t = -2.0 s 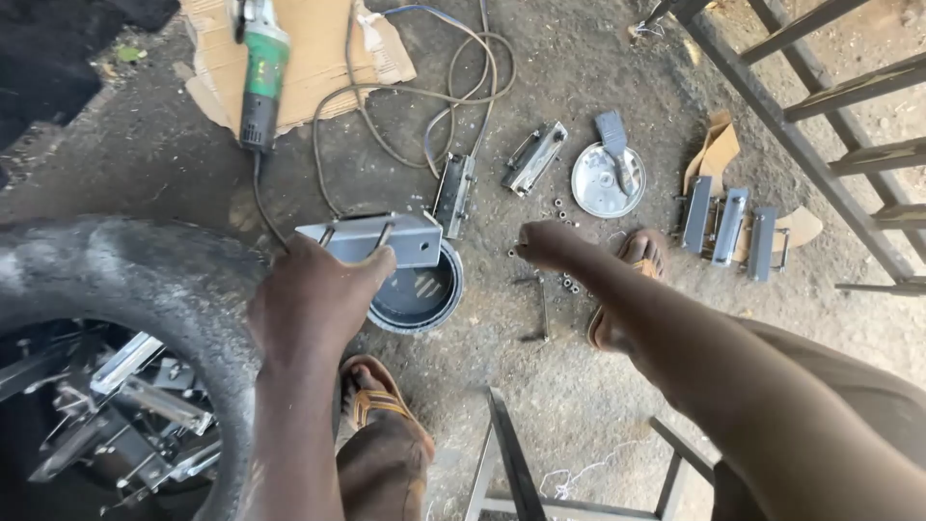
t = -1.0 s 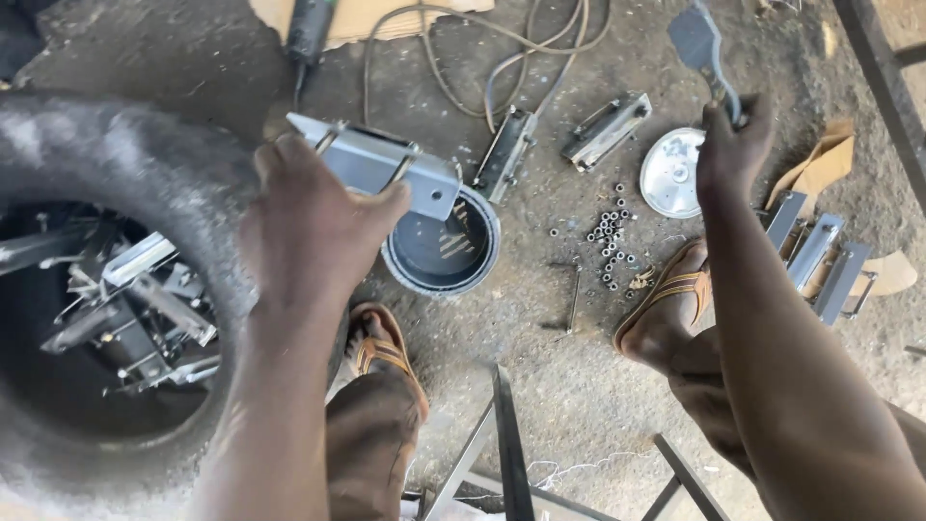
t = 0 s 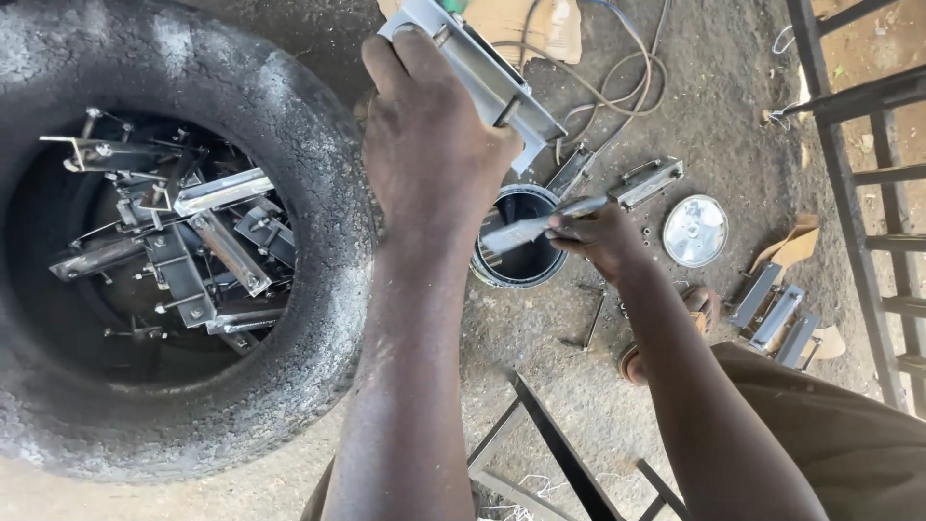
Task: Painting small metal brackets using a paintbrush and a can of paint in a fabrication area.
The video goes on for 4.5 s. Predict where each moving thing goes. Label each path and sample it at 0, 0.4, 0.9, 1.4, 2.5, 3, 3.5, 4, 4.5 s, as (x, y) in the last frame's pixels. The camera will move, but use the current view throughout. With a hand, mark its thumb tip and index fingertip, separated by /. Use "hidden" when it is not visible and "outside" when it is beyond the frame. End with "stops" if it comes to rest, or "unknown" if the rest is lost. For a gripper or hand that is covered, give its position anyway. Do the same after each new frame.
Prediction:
paintbrush coated in grey paint: (538, 227) (522, 219) (538, 226) (577, 229) (779, 174) (763, 163) (788, 162) (680, 225) (654, 235)
grey painted angle bracket with bolts: (475, 80) (493, 93) (504, 80) (554, 82) (660, 78) (650, 75) (589, 111) (550, 237) (557, 235)
left hand: (506, 131)/(414, 44) (533, 126)/(433, 44) (520, 132)/(451, 42) (556, 153)/(508, 65) (655, 166)/(623, 68) (646, 153)/(615, 50) (610, 164)/(544, 83) (567, 221)/(505, 215) (578, 220)/(503, 214)
right hand: (553, 226)/(555, 220) (507, 218)/(516, 233) (545, 216)/(546, 228) (587, 214)/(589, 220) (826, 159)/(795, 170) (818, 145)/(779, 158) (826, 148)/(791, 160) (695, 231)/(687, 215) (651, 247)/(646, 229)

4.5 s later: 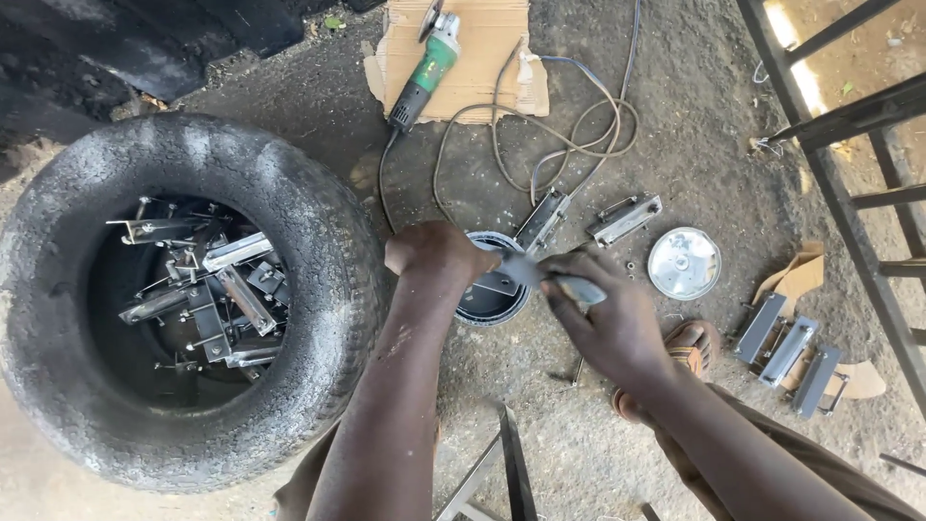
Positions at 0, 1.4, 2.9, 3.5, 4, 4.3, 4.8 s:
paintbrush coated in grey paint: (547, 278) (595, 238) (637, 208) (638, 193) (629, 202) (656, 186) (663, 170)
grey painted angle bracket with bolts: (485, 278) (482, 223) (491, 224) (503, 230) (506, 241) (505, 221) (513, 206)
left hand: (498, 264)/(440, 260) (498, 228)/(437, 223) (496, 220)/(442, 252) (514, 222)/(452, 255) (513, 233)/(457, 265) (511, 219)/(458, 256) (515, 209)/(455, 227)
right hand: (542, 289)/(540, 273) (600, 226)/(602, 233) (624, 204)/(628, 200) (628, 196)/(633, 188) (616, 209)/(618, 199) (671, 174)/(666, 188) (683, 164)/(665, 168)

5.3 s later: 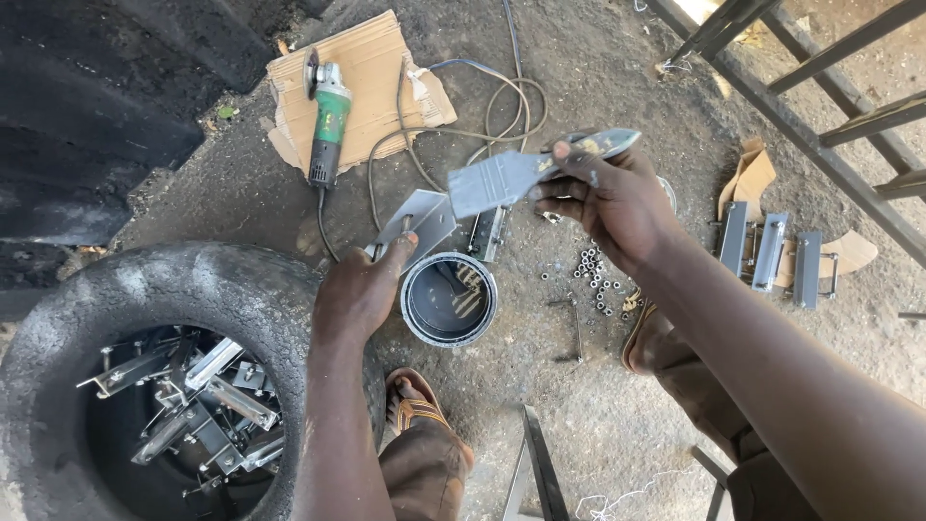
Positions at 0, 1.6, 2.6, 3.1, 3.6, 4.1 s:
paintbrush coated in grey paint: (535, 168) (647, 213) stops
grey painted angle bracket with bolts: (411, 232) (450, 285) (468, 249) (470, 238) (467, 242) (460, 242)
metal strip with two bolts: (577, 329) (577, 329) (612, 186) (561, 205) (535, 215) (524, 218)
left hand: (414, 256)/(385, 271) (453, 283)/(402, 323) (429, 230)/(474, 297) (425, 230)/(477, 290) stops
right hand: (556, 151)/(549, 150) (590, 312)/(590, 312) (615, 196)/(598, 205) (556, 211)/(555, 242) (537, 218)/(527, 242) (529, 219)/(515, 239)

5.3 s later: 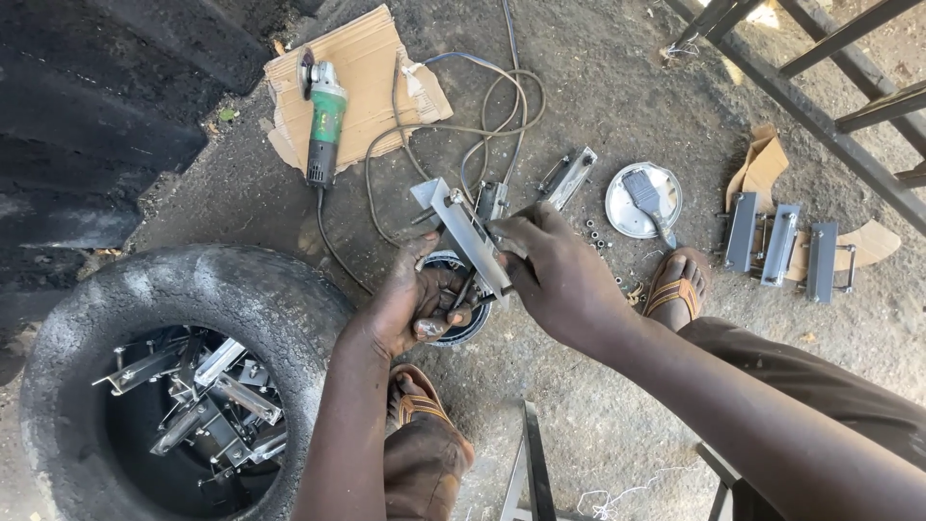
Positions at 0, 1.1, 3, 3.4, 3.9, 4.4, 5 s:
grey painted angle bracket with bolts: (463, 240) (466, 258) (876, 259) (862, 279) stops
metal strip with two bolts: (477, 234) (468, 254) (893, 265) (890, 285) stops
bare steel angle bracket: (569, 178) (569, 178) (569, 178) (569, 178) (579, 182) (508, 267) (374, 256)
metal strip with two bolts: (553, 172) (553, 172) (553, 172) (553, 172) (534, 210) (505, 269) (523, 203)
metal strip with two bolts: (573, 179) (573, 179) (573, 179) (573, 179) (551, 207) (517, 249) (367, 254)
right hand: (504, 258)/(497, 226) (484, 288)/(492, 237) (849, 276)/(899, 280) (633, 224)/(629, 200) (565, 197)/(556, 188) (509, 249)/(503, 229) (487, 200)/(498, 195)

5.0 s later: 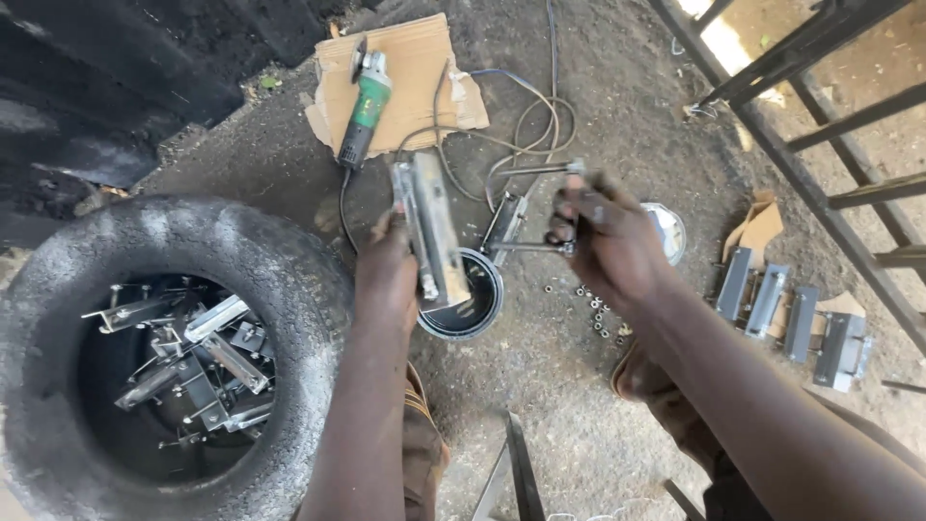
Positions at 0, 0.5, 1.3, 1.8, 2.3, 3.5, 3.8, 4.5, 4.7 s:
paintbrush coated in grey paint: (656, 238) (656, 238) (656, 238) (656, 238) (656, 238) (654, 248) (662, 239) (505, 253) (464, 282)
bare steel angle bracket: (435, 229) (490, 240) (458, 257) (524, 207) (529, 213) (457, 252) (460, 240) (388, 224) (343, 223)
metal strip with two bolts: (573, 210) (523, 244) (590, 189) (593, 210) (596, 223) (552, 248) stops
metal strip with two bolts: (414, 232) (490, 235) (579, 180) (598, 178) (589, 200) (565, 259) stops
left hand: (422, 217)/(424, 219) (487, 238)/(486, 230) (436, 224)/(436, 233) (462, 209)/(475, 236) (502, 227)/(492, 277) (443, 270)/(432, 292) (449, 253)/(442, 275) (356, 236)/(368, 256) (303, 233)/(325, 252)
right hand: (557, 195)/(569, 191) (496, 269)/(512, 258) (553, 205)/(556, 194) (577, 176)/(581, 180) (570, 189)/(580, 197) (649, 270)/(685, 263) (667, 258)/(684, 255) (501, 255)/(505, 241) (460, 295)/(459, 281)

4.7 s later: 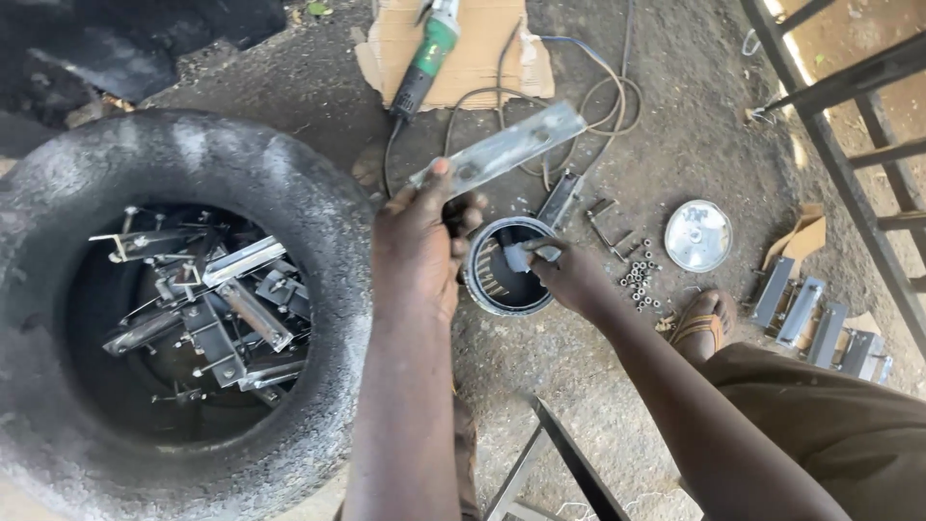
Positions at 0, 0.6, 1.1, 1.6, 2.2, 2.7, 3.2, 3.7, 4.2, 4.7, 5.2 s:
paintbrush coated in grey paint: (532, 255) (507, 259) (532, 251) (563, 262) (774, 164) (757, 141) (797, 116) (829, 107) (837, 102) (844, 89) (741, 124)
bare steel angle bracket: (498, 152) (417, 132) (442, 139) (466, 137) (609, 163) (648, 163) (626, 152) (619, 141) (622, 140) (624, 128) (627, 157)
left hand: (446, 158)/(456, 188) (368, 145)/(393, 155) (394, 140)/(425, 153) (419, 141)/(443, 158) (555, 159)/(571, 180) (614, 153)/(626, 180) (580, 149)/(596, 177) (559, 141)/(576, 172) (561, 141)/(577, 168) (583, 162)/(588, 165) (605, 169)/(618, 185)
right hand: (532, 267)/(527, 253) (499, 263)/(502, 256) (552, 229)/(542, 250) (598, 238)/(580, 249) (789, 162)/(786, 143) (749, 136)/(741, 129) (790, 116)/(787, 111) (820, 96)/(825, 93) (831, 91)/(829, 91) (844, 79)/(841, 82) (739, 118)/(734, 112)

